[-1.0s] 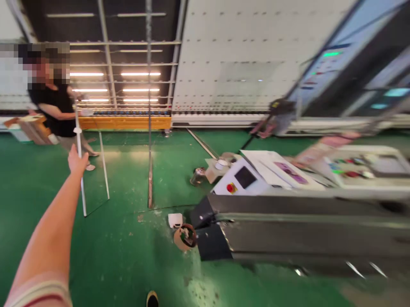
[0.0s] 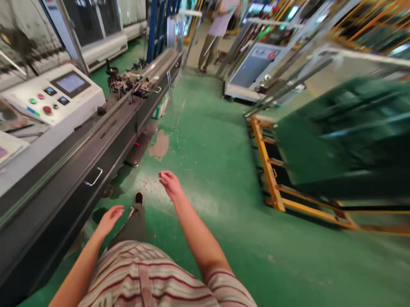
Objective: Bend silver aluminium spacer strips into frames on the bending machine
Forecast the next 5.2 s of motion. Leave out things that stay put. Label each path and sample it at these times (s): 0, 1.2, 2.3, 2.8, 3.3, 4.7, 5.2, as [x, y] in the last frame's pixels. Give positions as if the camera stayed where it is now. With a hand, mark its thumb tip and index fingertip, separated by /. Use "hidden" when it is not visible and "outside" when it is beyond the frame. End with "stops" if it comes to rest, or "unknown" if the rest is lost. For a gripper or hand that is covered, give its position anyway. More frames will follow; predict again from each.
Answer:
long silver aluminium spacer strip: hidden hidden [177, 52] [177, 50] [182, 45] [189, 40] [171, 46]
left hand: [122, 213]/[123, 209] [185, 78]/[184, 82] [173, 65]/[172, 72] [170, 61]/[167, 67] [173, 55]/[170, 61] unknown
right hand: [160, 177]/[163, 178] [189, 68]/[189, 72] [154, 65]/[154, 68] [174, 59]/[174, 61] [179, 59]/[177, 62] [177, 56]/[177, 58] [165, 55]/[165, 56]

